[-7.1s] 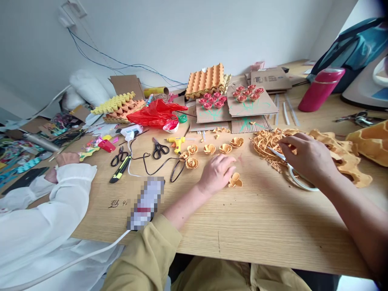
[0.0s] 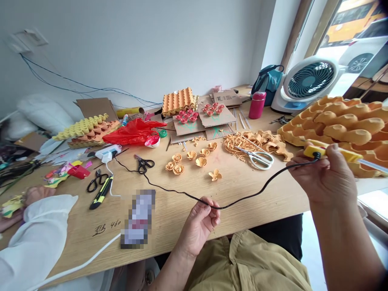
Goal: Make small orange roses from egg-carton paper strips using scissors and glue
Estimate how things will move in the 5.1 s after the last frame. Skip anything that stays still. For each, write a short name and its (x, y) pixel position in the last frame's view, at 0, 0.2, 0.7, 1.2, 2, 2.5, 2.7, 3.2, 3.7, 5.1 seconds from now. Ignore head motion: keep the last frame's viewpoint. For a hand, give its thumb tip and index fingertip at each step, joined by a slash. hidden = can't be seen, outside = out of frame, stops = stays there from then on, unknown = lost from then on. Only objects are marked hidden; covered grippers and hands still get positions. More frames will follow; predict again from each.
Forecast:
yellow hot glue gun: (336, 154) (355, 150) (345, 128) (316, 137) (288, 135) (289, 144) (293, 146) (295, 150) (269, 142) (239, 155)
white-handled scissors: (256, 157) (256, 157) (256, 157) (256, 157) (256, 157) (255, 153) (253, 153) (245, 144) (232, 156) (227, 154)
black power cord: (215, 208) (217, 204) (239, 193) (244, 214) (236, 204) (244, 207) stops
left hand: (212, 207)/(210, 206) (214, 206)/(212, 203) (244, 206)/(251, 200) (259, 223)/(257, 218) (236, 200)/(237, 201) (268, 162)/(271, 162) (271, 162)/(271, 163) (258, 153)/(261, 158) (239, 162)/(241, 165) (215, 182)/(209, 171)
right hand: (326, 142)/(324, 147) (339, 143)/(335, 148) (318, 154)/(326, 161) (290, 156)/(293, 160) (276, 154)/(274, 151) (278, 162)/(277, 166) (280, 163)/(279, 166) (287, 164)/(288, 172) (266, 155)/(264, 158) (235, 165)/(233, 163)

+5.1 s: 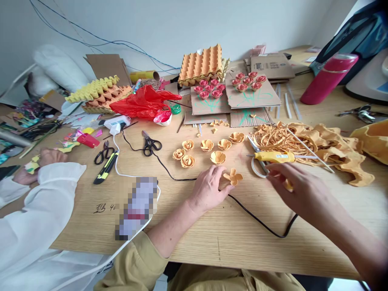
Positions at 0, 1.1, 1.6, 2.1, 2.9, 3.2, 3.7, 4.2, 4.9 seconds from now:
orange four-petal egg-carton piece: (233, 177) (232, 173) (219, 160) (236, 180) (237, 185) (236, 181) stops
left hand: (232, 187)/(227, 172) (228, 178)/(228, 171) (218, 166)/(216, 162) (232, 187)/(234, 178) (237, 190)/(238, 187) (231, 186)/(233, 182) (230, 187)/(232, 183) (232, 186)/(234, 181) (234, 186)/(235, 181)
right hand: (269, 176)/(266, 171) (245, 172)/(240, 164) (261, 171)/(254, 164) (240, 177)/(238, 179) (239, 176)/(237, 180) (247, 181)/(240, 179) (242, 185)/(234, 180) (240, 184)/(236, 183) (239, 184)/(235, 182)

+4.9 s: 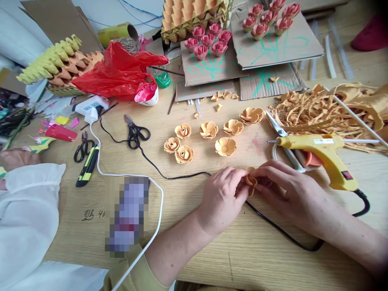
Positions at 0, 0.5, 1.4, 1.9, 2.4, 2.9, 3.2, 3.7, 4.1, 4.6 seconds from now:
orange four-petal egg-carton piece: (251, 181) (251, 180) (252, 178) (251, 180) (252, 178) (253, 179) (253, 178) (255, 177) (250, 173) (245, 171)
left hand: (248, 185)/(250, 179) (248, 185)/(250, 180) (247, 184)/(250, 182) (246, 184)/(251, 182) (250, 189)/(251, 185) (251, 187)/(254, 181) (249, 186)/(253, 183) (251, 187)/(256, 184) (245, 182)/(250, 180) (240, 180)/(243, 178)
right hand: (256, 184)/(251, 182) (260, 185)/(253, 184) (261, 183)/(256, 188) (258, 182)/(254, 185) (260, 184)/(259, 189) (258, 184)/(253, 187) (257, 184)/(253, 188) (262, 183)/(262, 183) (329, 149)/(348, 146) (298, 161)/(322, 163)

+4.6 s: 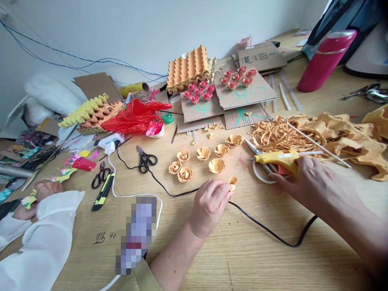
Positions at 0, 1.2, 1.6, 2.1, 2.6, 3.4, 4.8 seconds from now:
yellow hot glue gun: (284, 160) (269, 176) (269, 174) (264, 182) (264, 184) (263, 190) (280, 155)
orange four-petal egg-carton piece: (232, 184) (220, 179) (220, 179) (221, 180) (220, 179) (220, 179) (222, 186)
left hand: (229, 191)/(232, 189) (220, 186)/(220, 185) (219, 185)/(219, 184) (221, 188)/(221, 188) (220, 188)/(220, 186) (220, 187)/(220, 187) (221, 191)/(222, 187)
right hand: (275, 173)/(294, 173) (272, 181)/(260, 193) (272, 178)/(257, 192) (265, 190)/(259, 203) (265, 196)/(259, 204) (264, 204)/(259, 207) (276, 165)/(285, 171)

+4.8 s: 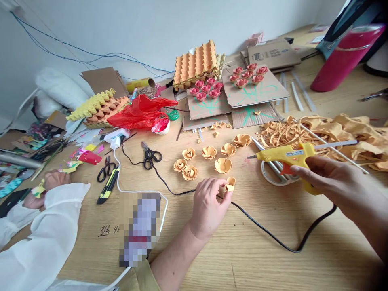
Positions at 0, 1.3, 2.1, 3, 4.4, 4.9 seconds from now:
yellow hot glue gun: (292, 157) (284, 163) stops
orange four-petal egg-carton piece: (229, 186) (243, 197) stops
left hand: (226, 191)/(228, 187) (239, 201)/(246, 194) (239, 201)/(245, 198) (238, 202)/(242, 200) stops
right hand: (287, 167)/(296, 174) (248, 201)/(246, 202) (250, 200)/(251, 204) (248, 202)/(246, 204) stops

